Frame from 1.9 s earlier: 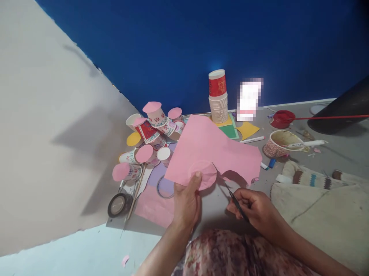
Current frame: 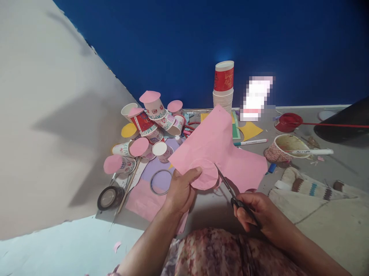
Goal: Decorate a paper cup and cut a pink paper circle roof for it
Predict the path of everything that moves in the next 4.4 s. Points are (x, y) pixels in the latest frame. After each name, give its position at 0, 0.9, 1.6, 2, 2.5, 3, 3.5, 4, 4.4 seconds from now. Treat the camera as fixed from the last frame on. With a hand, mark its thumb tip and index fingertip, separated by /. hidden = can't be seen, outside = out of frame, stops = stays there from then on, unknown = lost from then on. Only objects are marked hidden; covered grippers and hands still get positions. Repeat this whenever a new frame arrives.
pink paper sheet with cutouts: (219, 149) (220, 149) (223, 151) (225, 151) (226, 152) (228, 154) (231, 156) (236, 162) (239, 166)
pink paper circle: (204, 174) (205, 176) (205, 178) (205, 178) (206, 180) (205, 182) (204, 184) (204, 186) (203, 188)
left hand: (205, 166)/(201, 156) (208, 170)/(203, 162) (208, 172)/(210, 167) (209, 172)/(211, 171) (209, 168)/(207, 164) (209, 170)/(207, 163) (208, 173)/(204, 168) (207, 178)/(203, 167) (207, 181)/(205, 175)
right hand: (229, 209)/(242, 222) (230, 213)/(239, 221) (232, 215)/(243, 220) (233, 215)/(245, 220) (231, 216)/(244, 220) (233, 216)/(245, 223) (234, 215)/(245, 223) (232, 219)/(244, 224) (234, 220)/(249, 226)

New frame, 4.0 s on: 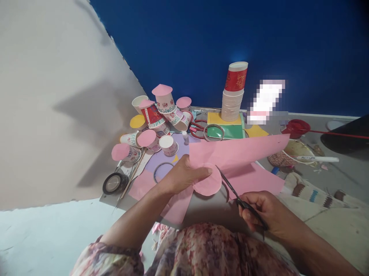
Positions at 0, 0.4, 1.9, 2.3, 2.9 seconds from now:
black-handled scissors: (239, 199) (239, 200) (240, 205) (240, 206) (240, 209)
left hand: (212, 172)/(208, 163) (211, 175)/(209, 170) unknown
right hand: (233, 213)/(243, 220) (234, 213)/(248, 222) (235, 221)/(246, 225) (236, 220)/(246, 226) (237, 217)/(250, 224)

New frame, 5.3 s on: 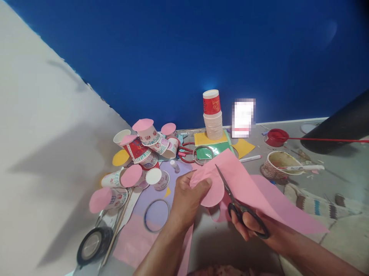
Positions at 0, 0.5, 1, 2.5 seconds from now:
pink paper sheet with cutouts: (257, 192) (258, 193) (257, 194) (258, 201)

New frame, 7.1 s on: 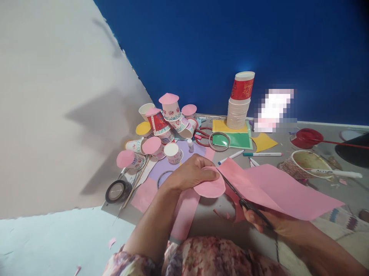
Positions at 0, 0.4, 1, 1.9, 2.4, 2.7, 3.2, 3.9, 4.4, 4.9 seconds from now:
black-handled scissors: hidden hidden (244, 197) (263, 232) (264, 178) (267, 178) (249, 193) (248, 196) (246, 198) (245, 198)
pink paper sheet with cutouts: (270, 189) (270, 187) (265, 179) (241, 168) (235, 160) stops
pink paper circle: (210, 183) (211, 181) (214, 181) (203, 166) (221, 186) (233, 192) (223, 181) (222, 184) (218, 185) (214, 183)
left hand: (221, 177)/(209, 182) (221, 174)/(212, 180) (227, 175)/(218, 179) (213, 154)/(202, 160) (232, 178)/(220, 182) (244, 186)/(230, 187) (239, 174)/(226, 176) (236, 176)/(225, 178) (232, 178)/(221, 180) (226, 174)/(217, 178)

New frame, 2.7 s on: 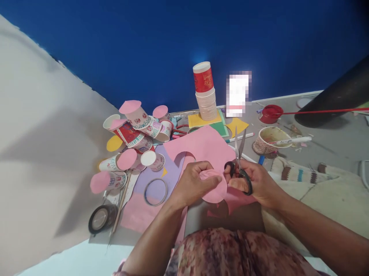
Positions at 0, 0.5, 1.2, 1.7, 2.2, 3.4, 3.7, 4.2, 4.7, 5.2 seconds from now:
black-handled scissors: (239, 164) (227, 182) (227, 185) (226, 187) (226, 188) (227, 191) (228, 190) (231, 172) (235, 164) (234, 160)
pink paper circle: (213, 186) (201, 180) (200, 182) (197, 184) (193, 184) (192, 188) (192, 189) (197, 181) (219, 176) (223, 180)
left hand: (221, 177)/(209, 182) (212, 169)/(204, 173) (210, 171)/(202, 175) (207, 174)/(199, 178) (201, 172)/(196, 177) (200, 178)/(192, 186) (201, 179)/(193, 186) (204, 168)/(195, 178) (226, 168)/(219, 177) (226, 179)/(224, 185)
right hand: (225, 183)/(227, 175) (232, 193)/(231, 202) (224, 201)/(233, 204) (224, 203)/(234, 206) (226, 201)/(235, 206) (224, 208)/(239, 207) (227, 203)/(238, 206) (224, 186)/(239, 188) (220, 184)/(230, 178) (224, 179)/(228, 175)

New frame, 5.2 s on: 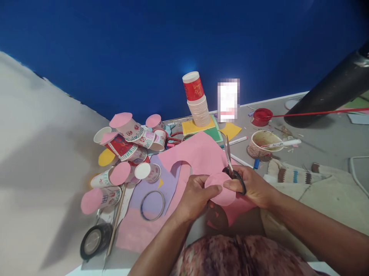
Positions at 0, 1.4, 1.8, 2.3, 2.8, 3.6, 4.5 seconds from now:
black-handled scissors: (230, 167) hidden (224, 170) (206, 170) (220, 172) (221, 186) (214, 185)
pink paper circle: (220, 189) (206, 172) (212, 174) (221, 180) (206, 173) (209, 177) (217, 172)
left hand: (224, 187)/(222, 194) (199, 173)/(203, 178) (216, 174)/(215, 170) (227, 180)/(223, 178) (210, 172)/(209, 172) (214, 174)/(212, 181) (216, 172)/(221, 180)

